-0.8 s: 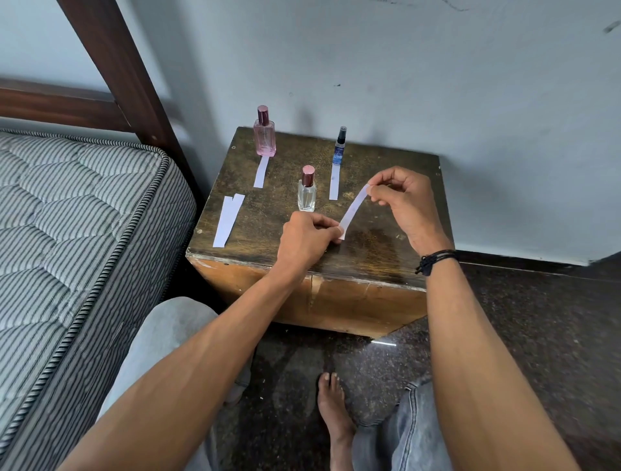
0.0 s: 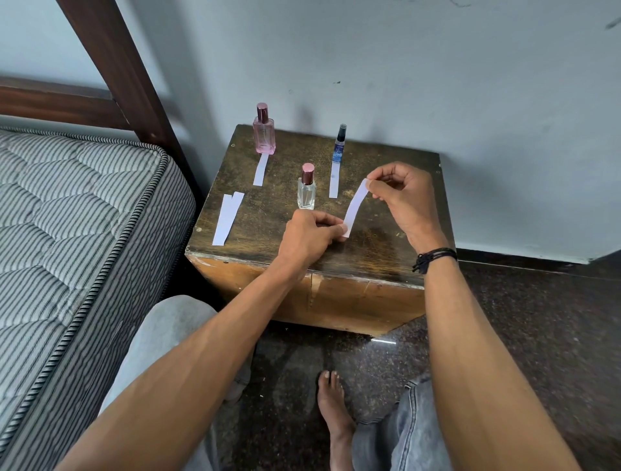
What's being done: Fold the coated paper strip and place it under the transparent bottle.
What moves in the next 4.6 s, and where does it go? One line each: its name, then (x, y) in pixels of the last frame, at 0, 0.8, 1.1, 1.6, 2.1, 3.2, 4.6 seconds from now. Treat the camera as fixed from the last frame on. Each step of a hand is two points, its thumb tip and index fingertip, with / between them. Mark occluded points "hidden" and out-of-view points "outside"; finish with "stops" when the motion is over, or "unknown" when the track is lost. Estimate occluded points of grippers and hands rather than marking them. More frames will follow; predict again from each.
white paper strip: (354, 206) (363, 199) (363, 199) (366, 198) (377, 205) (410, 208) (416, 194)
left hand: (344, 227)/(343, 229) (349, 223)/(348, 222) (349, 221)/(349, 220) (352, 223)/(351, 220) (364, 233)/(366, 227) (408, 237)/(413, 231) (424, 230)/(413, 211)
right hand: (368, 186)/(368, 182) (376, 174)/(378, 167) (376, 175)/(377, 166) (379, 175)/(380, 167) (386, 184)/(389, 174) (411, 190)/(413, 185) (426, 175)/(421, 176)

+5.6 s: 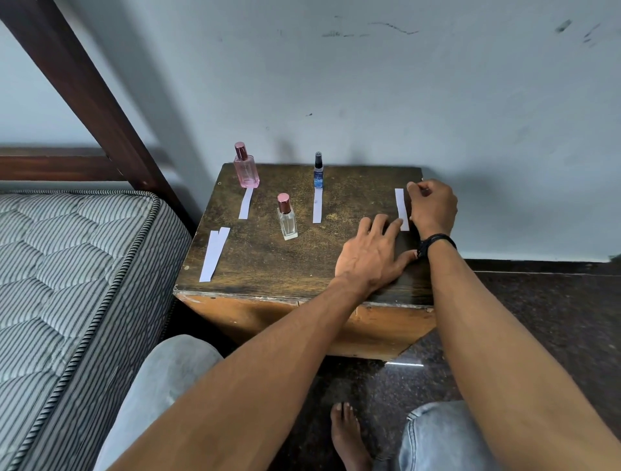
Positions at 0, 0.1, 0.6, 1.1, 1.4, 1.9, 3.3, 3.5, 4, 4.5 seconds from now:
clear glass perfume bottle with pink cap: (287, 218) (287, 218) (287, 218) (287, 218) (287, 216) (308, 211) (405, 170) stops
left hand: (416, 250)/(397, 219) (416, 250)/(398, 219) (367, 233)/(379, 230) (259, 241)/(259, 229) (273, 232)/(274, 212) (298, 223)/(297, 208) (386, 199)/(397, 178) (387, 200)/(397, 178) (389, 198)/(399, 179) (385, 199)/(392, 178)
right hand: (414, 181)/(413, 190) (415, 181)/(413, 189) (411, 196)/(405, 202) (300, 237)/(306, 218) (285, 234)/(291, 218) (312, 228)/(316, 214) (406, 187)/(405, 176) (406, 188)/(406, 177) (406, 189)/(404, 181) (414, 193)/(411, 177)

